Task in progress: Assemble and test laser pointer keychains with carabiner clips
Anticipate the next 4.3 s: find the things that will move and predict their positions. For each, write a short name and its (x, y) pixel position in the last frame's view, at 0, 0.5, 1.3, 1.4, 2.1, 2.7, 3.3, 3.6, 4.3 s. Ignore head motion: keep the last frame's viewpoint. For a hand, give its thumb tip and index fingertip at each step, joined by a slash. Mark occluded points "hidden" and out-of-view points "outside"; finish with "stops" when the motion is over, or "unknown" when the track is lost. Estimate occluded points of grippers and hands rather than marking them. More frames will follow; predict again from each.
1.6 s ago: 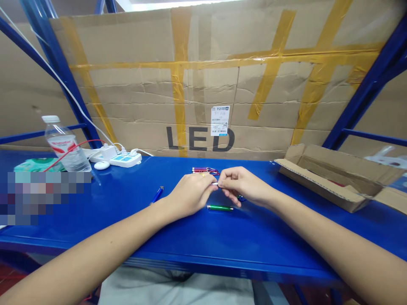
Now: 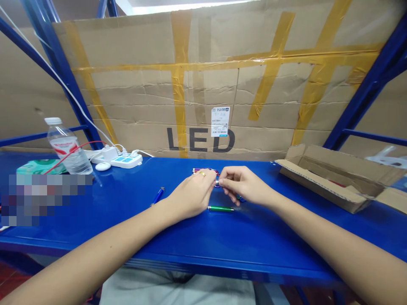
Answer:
blue laser pointer: (215, 183) (214, 184) hidden hidden hidden hidden (199, 178) stops
small open cardboard box: (338, 177) (338, 177) (338, 177) (338, 177) (335, 178) (298, 160) (255, 185) (251, 189) (248, 189)
left hand: (213, 183)/(215, 188) (214, 186)/(215, 191) (210, 182)/(211, 188) (211, 184)/(213, 185) (205, 168)/(203, 176) (210, 166)/(199, 177) (216, 182)/(213, 179) (209, 184)/(213, 179) (209, 186)/(211, 181)
right hand: (217, 183)/(223, 187) (217, 184)/(223, 189) (216, 184)/(226, 188) (216, 183)/(224, 187) (306, 166)/(317, 175) (281, 173)/(279, 173) (246, 210)/(238, 215) (235, 202)/(240, 207) (255, 205)/(244, 194)

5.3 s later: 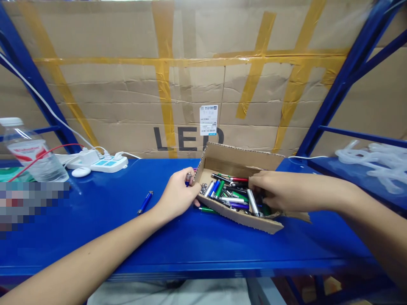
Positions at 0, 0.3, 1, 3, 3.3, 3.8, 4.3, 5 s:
blue laser pointer: (188, 182) (188, 182) (188, 179) hidden (198, 173) (207, 182) stops
small open cardboard box: (240, 188) (241, 188) (241, 187) (292, 166) (306, 167) stops
left hand: (200, 186)/(203, 180) (199, 186)/(202, 181) (201, 186)/(203, 180) (185, 156)/(181, 159) (205, 177)/(206, 179) (210, 187)/(215, 188) (207, 183)/(207, 191) (208, 182)/(211, 183)
right hand: (271, 199)/(259, 200) (250, 193)/(249, 197) (265, 207)/(269, 212) (299, 155)/(310, 164) (225, 169)/(231, 171) (214, 180)/(215, 184) (214, 181)/(214, 186) (213, 179)/(214, 182)

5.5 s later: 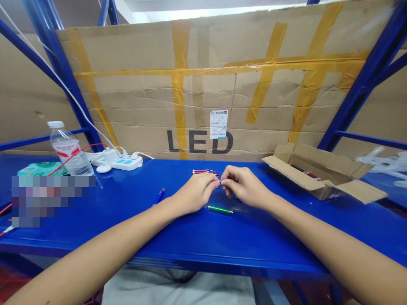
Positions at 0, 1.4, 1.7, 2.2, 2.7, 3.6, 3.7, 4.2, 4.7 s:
blue laser pointer: (219, 182) (209, 177) (209, 175) (209, 180) (214, 183) (209, 173) (210, 173) (217, 175) (226, 173)
blue carabiner clip: hidden (217, 177) (217, 174) (221, 181) (220, 186) (223, 177) (220, 175) (229, 176) (237, 176)
left hand: (218, 182)/(217, 190) (216, 179)/(213, 181) (215, 174)/(211, 180) (218, 185)/(215, 182) (212, 184)/(218, 184) (208, 174)/(206, 173) (209, 174)/(209, 173) (186, 144)/(206, 155) (183, 146)/(201, 156)
right hand: (223, 182)/(224, 185) (214, 180)/(214, 179) (218, 173)/(218, 175) (220, 180)/(220, 187) (222, 183)/(224, 187) (223, 174)/(225, 176) (221, 175)/(219, 174) (221, 177)/(223, 178) (226, 174)/(226, 176)

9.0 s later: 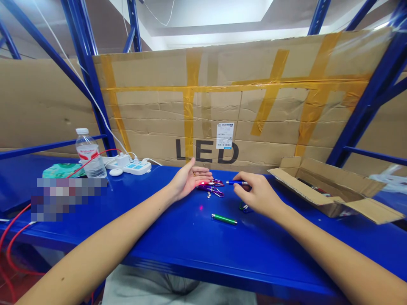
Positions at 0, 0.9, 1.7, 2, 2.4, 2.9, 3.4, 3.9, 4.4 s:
blue laser pointer: (236, 182) (235, 176) (204, 180) (203, 180) (204, 187) stops
green laser pointer: (224, 219) (224, 219) (224, 219) (224, 219) (224, 219) (224, 219) (224, 219) (224, 219) (219, 204)
blue carabiner clip: (247, 186) (248, 181) hidden hidden hidden hidden hidden hidden (219, 187)
left hand: (194, 157)/(208, 170) (194, 156)/(209, 169) (198, 187)/(202, 187) (198, 187)/(203, 186) (199, 188)/(203, 188) (201, 188)/(201, 188) (201, 187)/(200, 186) (178, 189)/(170, 189) (205, 188)/(204, 192)
right hand: (236, 183)/(233, 185) (236, 180)/(233, 180) (213, 182)/(209, 181) (210, 182)/(206, 183) (213, 183)/(207, 186) (217, 192)/(220, 188) (216, 190)/(219, 190) (215, 191)/(219, 196) (221, 208)/(223, 208)

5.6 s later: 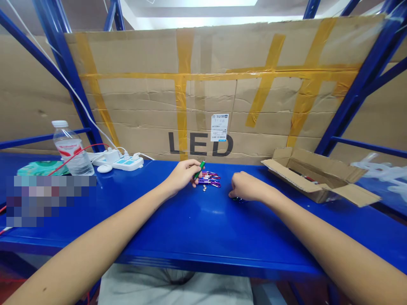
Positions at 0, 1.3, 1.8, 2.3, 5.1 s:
green laser pointer: (200, 169) (201, 177) (206, 177) hidden (214, 168)
green carabiner clip: (238, 197) (215, 182) (216, 180) hidden hidden
left hand: (201, 168)/(203, 170) (207, 181)/(200, 183) (212, 182)/(209, 176) (210, 183)/(212, 180) (199, 164)/(199, 158)
right hand: (232, 196)/(239, 197) (211, 180)/(218, 189) (220, 178)/(221, 187) (215, 181)/(217, 188) (217, 171)/(216, 175)

